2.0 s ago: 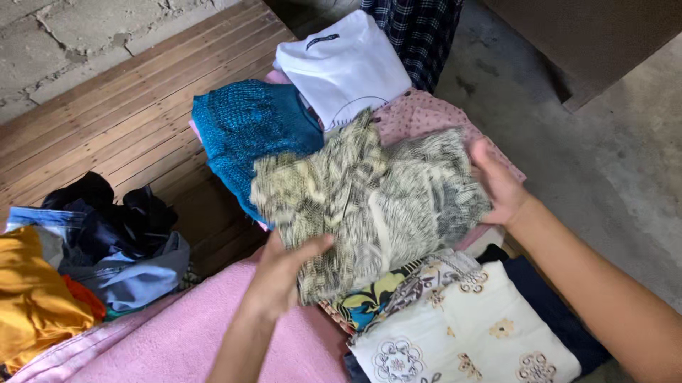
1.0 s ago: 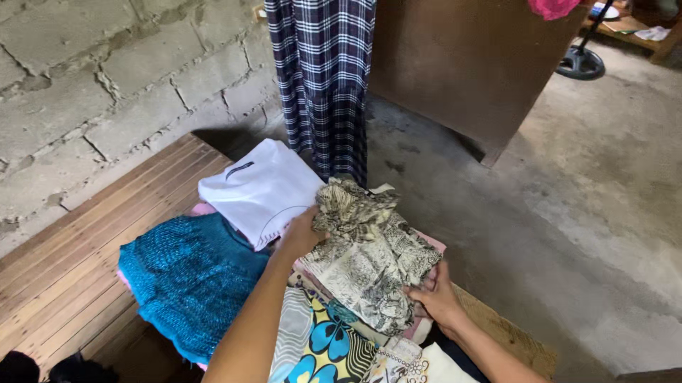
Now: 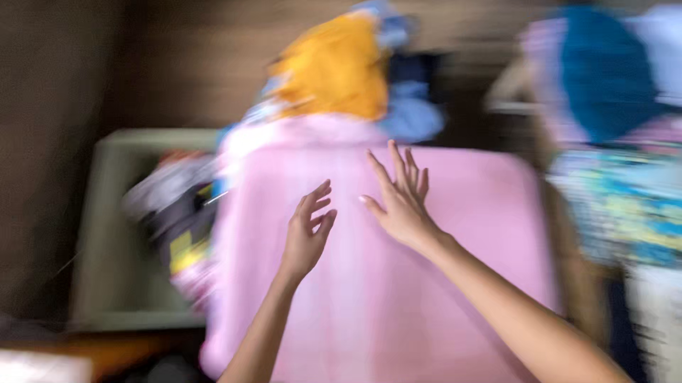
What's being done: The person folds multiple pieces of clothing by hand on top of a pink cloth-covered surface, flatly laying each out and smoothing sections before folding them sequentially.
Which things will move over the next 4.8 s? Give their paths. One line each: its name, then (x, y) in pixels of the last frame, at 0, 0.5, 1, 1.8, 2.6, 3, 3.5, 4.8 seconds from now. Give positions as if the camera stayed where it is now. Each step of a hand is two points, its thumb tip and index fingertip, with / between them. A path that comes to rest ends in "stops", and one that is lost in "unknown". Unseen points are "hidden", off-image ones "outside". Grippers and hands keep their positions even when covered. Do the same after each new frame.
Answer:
dark gray cropped pants: (179, 221) (179, 221) (101, 234) (402, 282) (474, 282) (492, 283) outside outside
left hand: (337, 213)/(330, 184) (220, 232)/(190, 209) (140, 215)/(136, 203) outside/(378, 360) outside (384, 321)/(388, 282) (530, 361)/(556, 357) outside
right hand: (367, 201)/(373, 153) (208, 223)/(201, 188) (151, 263)/(175, 195) (552, 281)/(555, 266) (524, 306)/(541, 271) (494, 359)/(543, 333) outside unknown

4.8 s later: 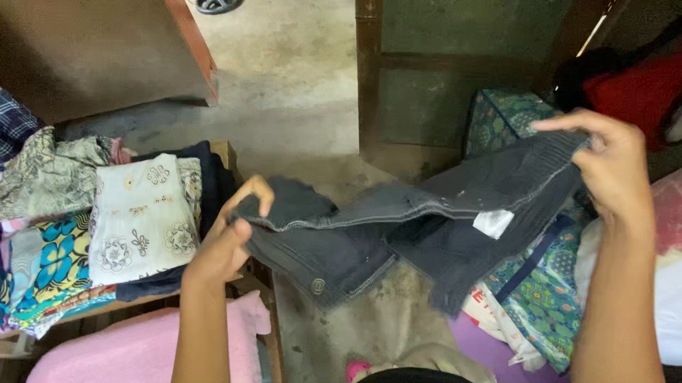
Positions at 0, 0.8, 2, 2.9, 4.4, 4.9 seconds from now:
dark gray cropped pants: (410, 229) (364, 215) (441, 213) (375, 202) (358, 208) (376, 199)
left hand: (261, 211)/(267, 211) (347, 215)/(335, 148) (376, 239)/(387, 243) (277, 198)/(279, 197) (305, 210)/(293, 192) (311, 236)/(316, 200)
right hand: (544, 154)/(525, 124) (373, 173)/(368, 148) (518, 134)/(501, 126) (495, 166)/(505, 134) (414, 184)/(412, 171) (423, 165)/(419, 138)

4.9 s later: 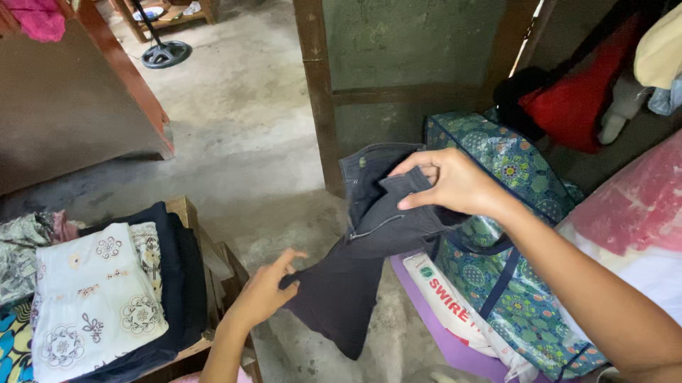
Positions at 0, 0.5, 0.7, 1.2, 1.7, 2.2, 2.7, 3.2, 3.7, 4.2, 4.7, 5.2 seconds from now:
dark gray cropped pants: (362, 245) (370, 252) (350, 221) (341, 232) (365, 247) (344, 265) (214, 286) outside outside outside outside outside
left hand: (303, 291)/(302, 252) (346, 224)/(336, 209) (321, 199)/(314, 185) (301, 227)/(309, 200) (345, 239)/(341, 124) (329, 208)/(333, 195) outside/(11, 324) outside outside outside outside outside
right hand: (402, 207)/(394, 180) (399, 309)/(350, 182) (377, 322)/(367, 220) (418, 168)/(403, 144) (368, 208)/(365, 193) (376, 261)/(389, 235) (385, 259)/(382, 244) (242, 292)/(218, 284) (223, 314)/(195, 313) (198, 327)/(204, 310) (198, 340)/(192, 316) (208, 327)/(204, 309)

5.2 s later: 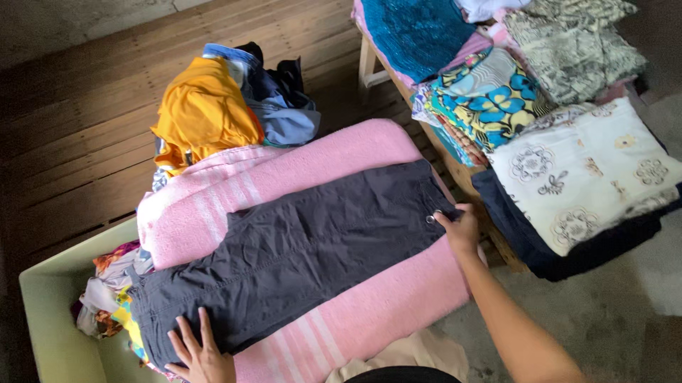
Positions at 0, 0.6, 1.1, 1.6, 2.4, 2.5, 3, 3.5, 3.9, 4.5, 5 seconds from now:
dark gray cropped pants: (293, 255) (291, 261) (296, 257) (331, 251) (270, 276) (270, 276) (265, 275) (259, 269) (259, 269) (282, 272) (310, 263)
left hand: (223, 354)/(203, 306) (262, 333)/(262, 292) (263, 330)/(272, 290) (208, 358)/(174, 336) (235, 293)/(256, 280) (265, 287)/(260, 280) (273, 289)/(250, 254) (300, 247)/(284, 218) (299, 234)/(282, 206) (347, 302)/(341, 269) (223, 271)/(272, 253)
right hand: (438, 213)/(455, 203) (452, 223)/(460, 204) (443, 220)/(468, 217) (455, 227)/(479, 236) (295, 308)/(272, 299) (288, 331)/(268, 318) (332, 282)/(317, 254) (293, 212)/(289, 184) (318, 240)/(321, 208) (360, 243)/(357, 235) (317, 263)/(320, 249)

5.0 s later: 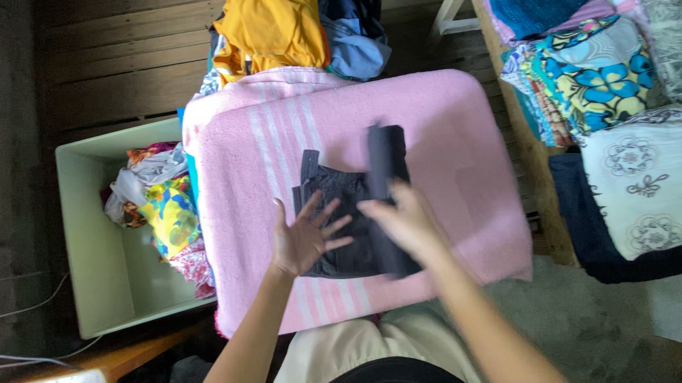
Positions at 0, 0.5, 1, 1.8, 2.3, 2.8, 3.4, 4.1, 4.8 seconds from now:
dark gray cropped pants: (357, 211) (341, 194) (341, 194) (335, 202) (600, 247) outside outside (668, 213) outside
white cloth with floral motifs: (637, 183) (637, 183) (637, 183) (637, 183) (637, 183) (637, 183) (615, 33) outside (605, 180)
left hand: (274, 201)/(322, 192) (343, 207)/(327, 173) (355, 200)/(342, 170) (334, 227)/(328, 204) (483, 232)/(477, 200) outside outside outside outside
right hand: (374, 211)/(377, 198) (347, 188)/(351, 156) (353, 187)/(355, 154) (363, 216)/(356, 208) (671, 325)/(647, 292) outside outside (679, 274)/(670, 264) outside

